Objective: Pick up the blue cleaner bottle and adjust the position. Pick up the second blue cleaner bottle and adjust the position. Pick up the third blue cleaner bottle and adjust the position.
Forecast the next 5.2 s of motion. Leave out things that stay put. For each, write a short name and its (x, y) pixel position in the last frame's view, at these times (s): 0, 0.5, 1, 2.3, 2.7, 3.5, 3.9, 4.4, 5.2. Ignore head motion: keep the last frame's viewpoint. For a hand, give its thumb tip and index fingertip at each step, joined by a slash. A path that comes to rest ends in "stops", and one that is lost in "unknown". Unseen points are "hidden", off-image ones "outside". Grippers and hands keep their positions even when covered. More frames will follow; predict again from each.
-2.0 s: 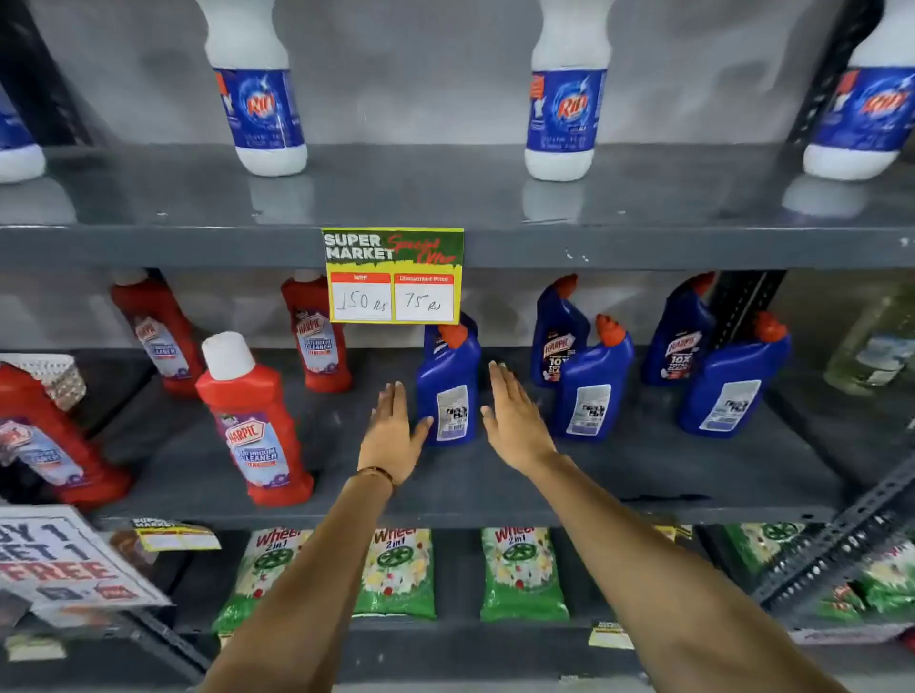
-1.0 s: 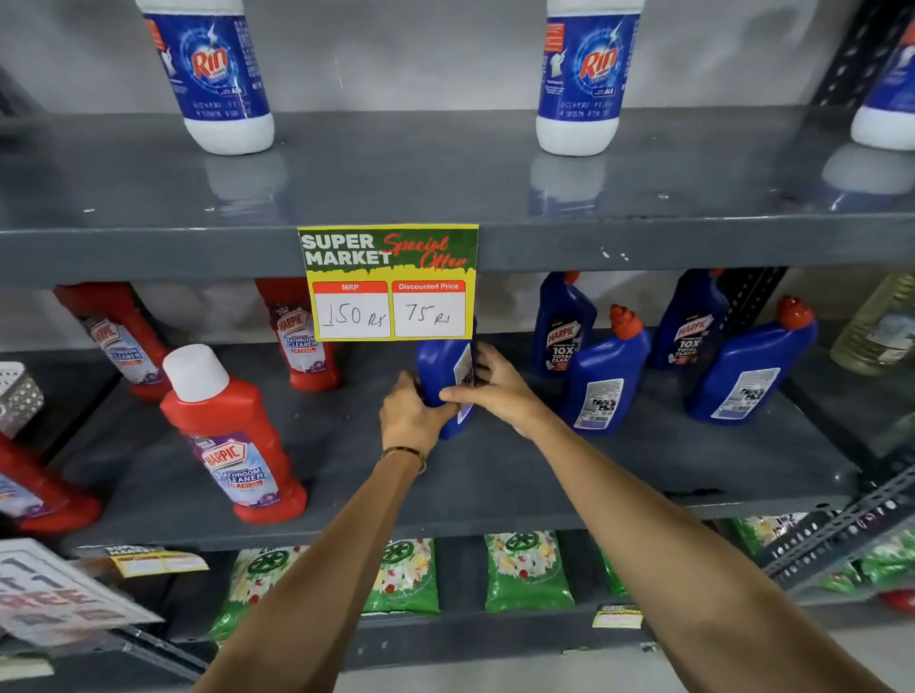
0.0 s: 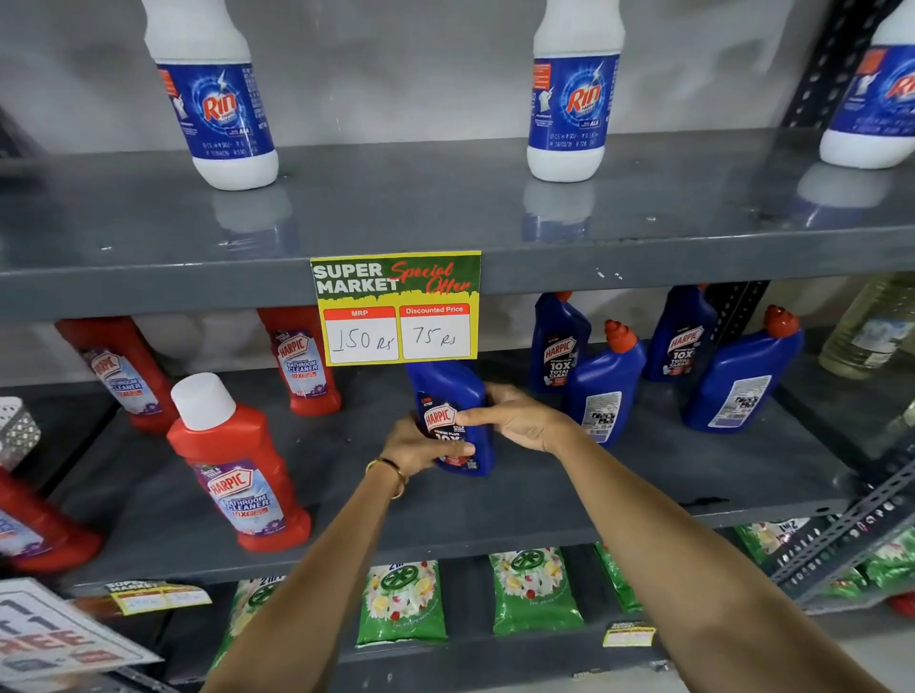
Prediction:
blue Harpic cleaner bottle: (603, 389) (603, 389) (603, 389) (611, 366) (629, 380) (594, 389) (592, 395) stops
left hand: (473, 449)/(458, 424) (470, 454)/(431, 438) (489, 475)/(459, 475) (627, 405)/(590, 403) (623, 424)/(596, 403) (619, 436)/(565, 419) (615, 440)/(561, 430) (650, 454)/(599, 455) (740, 411)/(704, 380)
right hand: (454, 421)/(442, 395) (461, 427)/(459, 393) (530, 441)/(546, 423) (604, 393)/(600, 358) (627, 401)/(611, 374) (621, 408)/(602, 369) (623, 412)/(614, 374) (730, 418)/(746, 408) (749, 390)/(749, 373)

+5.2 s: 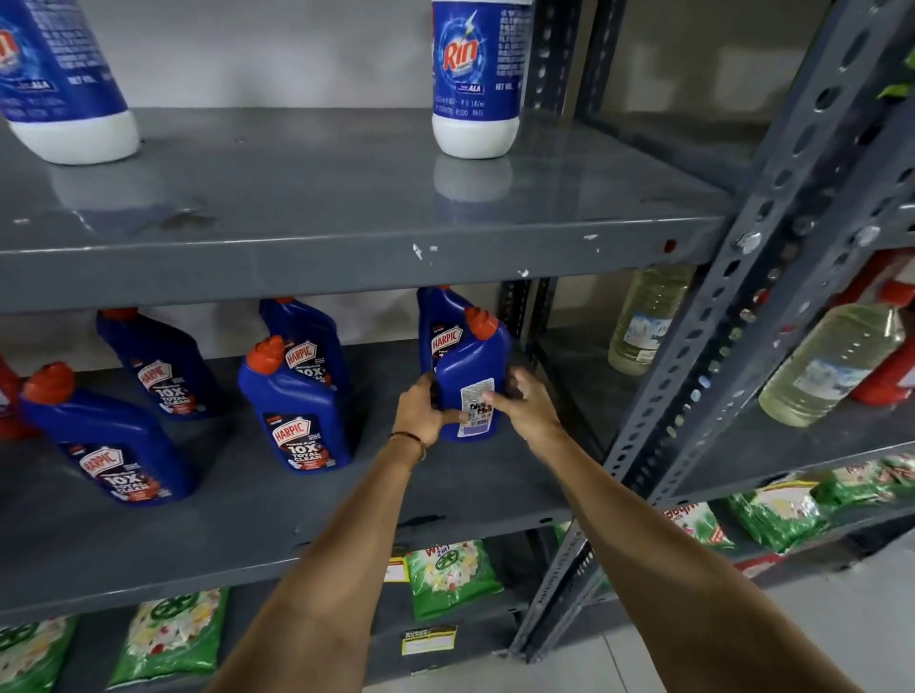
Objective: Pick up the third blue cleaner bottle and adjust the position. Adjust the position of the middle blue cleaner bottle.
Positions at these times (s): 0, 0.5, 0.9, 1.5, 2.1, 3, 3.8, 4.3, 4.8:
blue Harpic cleaner bottle: (472, 379) (469, 382) (475, 386) (470, 383) (468, 385) (470, 402) (485, 445) stops
left hand: (469, 421)/(447, 386) (480, 420)/(451, 405) (466, 422)/(475, 411) (477, 424)/(440, 410) (459, 436)/(444, 431) (464, 457)/(444, 449) (475, 501)/(451, 484) (444, 504)/(422, 478) (310, 532)/(294, 514)
right hand: (481, 398)/(491, 377) (454, 391)/(469, 356) (478, 382)/(461, 362) (504, 370)/(492, 352) (481, 439)/(486, 421) (488, 453)/(494, 435) (501, 496)/(506, 476) (510, 508)/(516, 472) (444, 540)/(460, 523)

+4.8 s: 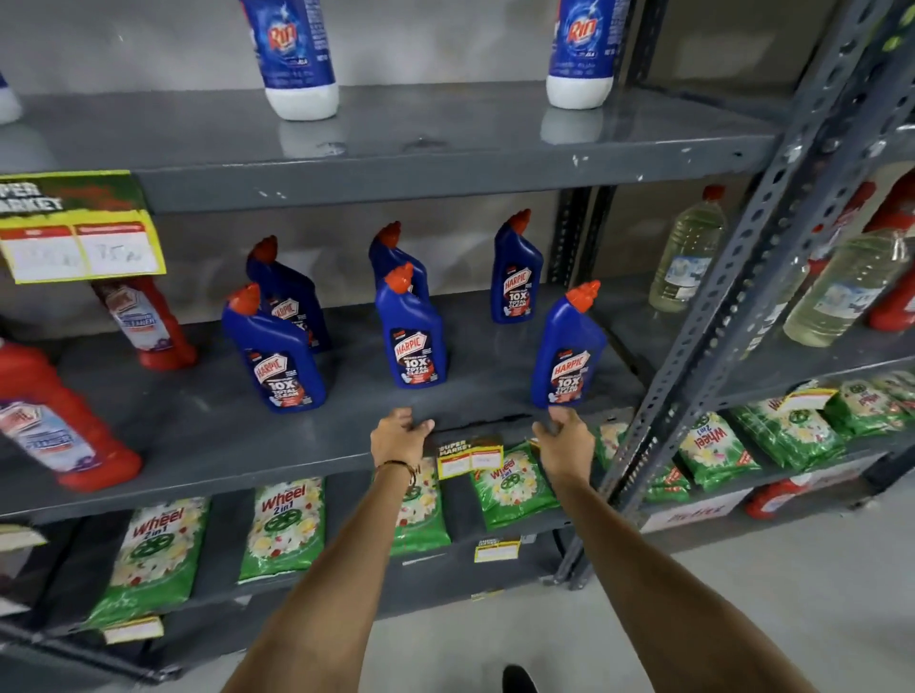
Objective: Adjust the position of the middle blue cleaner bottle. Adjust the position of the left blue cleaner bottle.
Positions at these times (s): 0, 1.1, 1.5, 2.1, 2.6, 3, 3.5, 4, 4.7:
blue Harpic cleaner bottle: (273, 354) (273, 354) (273, 354) (273, 354) (273, 354) (273, 354) (274, 357) (269, 368) (257, 396)
blue Harpic cleaner bottle: (410, 332) (411, 339) (414, 365) stops
left hand: (433, 422)/(414, 413) (404, 380)/(392, 371) (405, 407)/(389, 396) (406, 420)/(389, 407) (324, 431)/(311, 422) (257, 435)/(249, 426) (274, 414)/(258, 393) (269, 419)/(262, 399) (256, 447)/(249, 433)
right hand: (540, 424)/(549, 414) (439, 371)/(445, 360) (443, 395)/(448, 384) (444, 407)/(447, 392) (440, 424)/(463, 410) (356, 440)/(374, 425) (311, 405)/(338, 370) (303, 409)/(313, 390) (296, 439)/(302, 427)

